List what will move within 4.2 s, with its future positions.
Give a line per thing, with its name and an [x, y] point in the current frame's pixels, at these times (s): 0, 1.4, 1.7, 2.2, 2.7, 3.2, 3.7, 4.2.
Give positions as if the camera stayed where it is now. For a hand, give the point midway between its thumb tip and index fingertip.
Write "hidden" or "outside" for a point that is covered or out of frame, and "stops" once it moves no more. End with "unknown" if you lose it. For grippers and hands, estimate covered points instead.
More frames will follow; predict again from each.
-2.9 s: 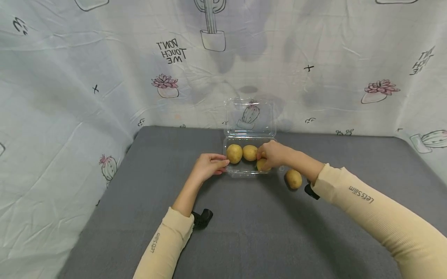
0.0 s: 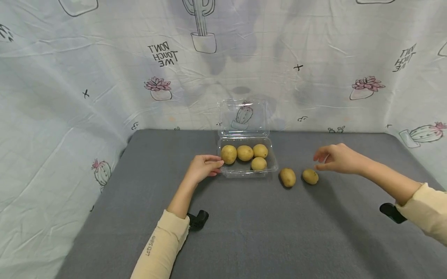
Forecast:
small yellow potato: [310, 177] [308, 162] [303, 154] [280, 151] [257, 156] [249, 160] [245, 163] [245, 165]
right hand: [314, 166] [302, 165] [297, 158] [274, 154] [250, 159] [245, 164] [241, 166] [239, 168]

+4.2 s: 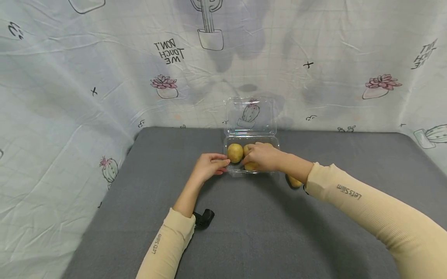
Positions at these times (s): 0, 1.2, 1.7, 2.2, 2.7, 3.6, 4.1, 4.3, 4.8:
oval yellow-brown potato: [295, 179] [295, 179] [295, 179] [295, 179] [295, 179] [295, 177] [300, 159] [298, 153] [286, 149]
right hand: [245, 168] [269, 167] [297, 173] [321, 177] [311, 175] [289, 176] [295, 160] [293, 154] [281, 150]

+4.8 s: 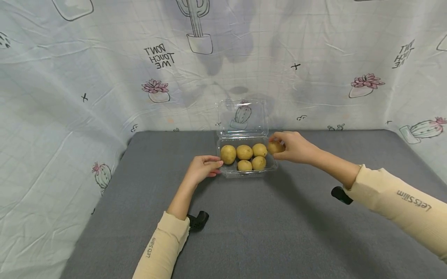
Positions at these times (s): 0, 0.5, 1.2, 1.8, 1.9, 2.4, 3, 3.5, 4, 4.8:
oval yellow-brown potato: [276, 148] [249, 154] [232, 159] [230, 163] [230, 164] [230, 165] stops
right hand: [271, 149] [244, 154] [226, 161] [223, 166] [223, 167] [225, 168] [226, 168] [227, 169] [230, 168] [233, 160]

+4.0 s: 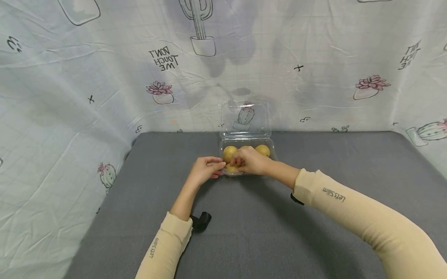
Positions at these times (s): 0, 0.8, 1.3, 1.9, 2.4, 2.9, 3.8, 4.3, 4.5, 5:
left hand: [223, 163] [221, 163] [211, 146] [211, 127] [219, 116] [219, 114] [224, 141] [226, 152] [223, 152] [222, 158]
right hand: [232, 170] [235, 162] [258, 133] [273, 116] [272, 110] [275, 109] [274, 142] [274, 155] [275, 157] [275, 169]

